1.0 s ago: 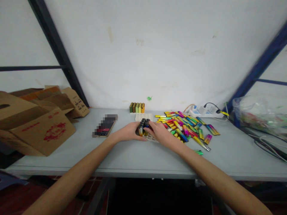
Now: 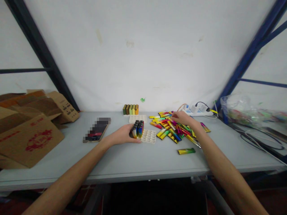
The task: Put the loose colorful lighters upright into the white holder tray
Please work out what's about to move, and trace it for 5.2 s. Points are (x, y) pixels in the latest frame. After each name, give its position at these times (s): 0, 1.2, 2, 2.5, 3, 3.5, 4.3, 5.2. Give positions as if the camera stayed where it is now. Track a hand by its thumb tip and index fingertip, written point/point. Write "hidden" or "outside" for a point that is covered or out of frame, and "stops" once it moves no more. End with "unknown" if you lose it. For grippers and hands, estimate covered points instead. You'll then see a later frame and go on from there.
silver and gold lighter: hidden (154, 121) (153, 123) (148, 126) (140, 134) stops
magenta and gold lighter: hidden hidden hidden hidden hidden hidden (169, 117) (155, 125)
right hand: (171, 118)/(173, 118) (150, 119)/(154, 124) (151, 123)/(158, 129) (146, 127)/(152, 131) (140, 136)/(143, 135) (153, 123)/(157, 125) (168, 120)/(166, 119) (152, 118)/(154, 128)

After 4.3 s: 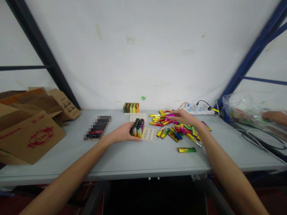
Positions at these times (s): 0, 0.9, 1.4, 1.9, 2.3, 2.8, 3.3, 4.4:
magenta and gold lighter: (170, 116) (155, 124) (158, 123) (151, 127) (148, 125) (146, 123) stops
magenta and gold lighter: hidden hidden hidden hidden hidden hidden (179, 122) (155, 123)
right hand: (169, 118)/(166, 118) (152, 117)/(155, 127) (155, 116)/(160, 126) (149, 122)/(153, 124) (146, 125)/(149, 125) (165, 115)/(164, 112) (176, 126)/(177, 121) (152, 123)/(152, 126)

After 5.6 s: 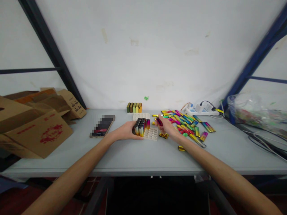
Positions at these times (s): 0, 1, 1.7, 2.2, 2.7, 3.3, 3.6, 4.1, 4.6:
magenta and gold lighter: (159, 122) (148, 126) stops
magenta and gold lighter: hidden hidden hidden (177, 115) (165, 115) (162, 119) (161, 121) (160, 120) (149, 126)
right hand: (157, 115)/(158, 125) (148, 125)/(151, 125) (173, 118)/(174, 118) (176, 118)/(177, 117) (164, 114)/(164, 114) (155, 118)/(160, 124) (156, 122)/(161, 125) (155, 119)/(158, 123) (151, 125)/(155, 129)

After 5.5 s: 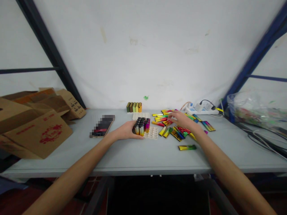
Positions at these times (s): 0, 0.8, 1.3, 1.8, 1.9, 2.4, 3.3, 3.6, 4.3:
red and gold lighter: hidden (165, 112) (164, 114) (160, 121) (160, 122) (157, 121) (148, 128) stops
right hand: (168, 119)/(168, 119) (169, 110)/(168, 110) (159, 114)/(160, 117) (159, 118)/(163, 126) (159, 119)/(163, 126) (154, 119)/(154, 121) (146, 129)/(150, 128) (144, 132)/(150, 130) unknown

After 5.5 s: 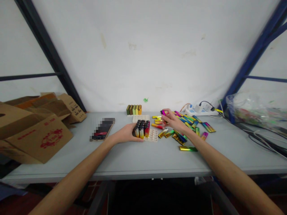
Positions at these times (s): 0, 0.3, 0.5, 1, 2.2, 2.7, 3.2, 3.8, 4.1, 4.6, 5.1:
magenta and gold lighter: (164, 114) (163, 119) (161, 122) (161, 121) (146, 131) (146, 132) stops
red and gold lighter: hidden hidden hidden hidden (161, 122) (161, 122) (161, 122) (166, 117) (166, 115) (162, 123) (160, 123)
right hand: (161, 116)/(160, 114) (156, 118)/(162, 124) (155, 121)/(160, 127) (155, 120)/(160, 125) (146, 134)/(148, 132) (144, 137)/(150, 137) (166, 124)/(164, 122) (168, 110)/(168, 112) (163, 113)/(162, 116) (159, 119)/(163, 127) (157, 115)/(156, 125)

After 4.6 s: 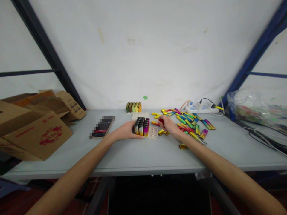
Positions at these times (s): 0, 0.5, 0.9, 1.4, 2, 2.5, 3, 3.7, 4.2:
red and gold lighter: (161, 121) (159, 120) (154, 122) (151, 123) stops
red and gold lighter: (157, 124) (157, 124) (157, 123) (158, 122) (158, 122) (160, 118) (164, 116) (160, 118) (153, 125)
right hand: (159, 117)/(163, 125) (157, 113)/(156, 122) (153, 120)/(155, 119) (151, 124)/(151, 122) (159, 122)/(160, 122) (159, 114)/(162, 120) (157, 114)/(164, 122) (157, 114)/(158, 118) (153, 122)/(155, 125)

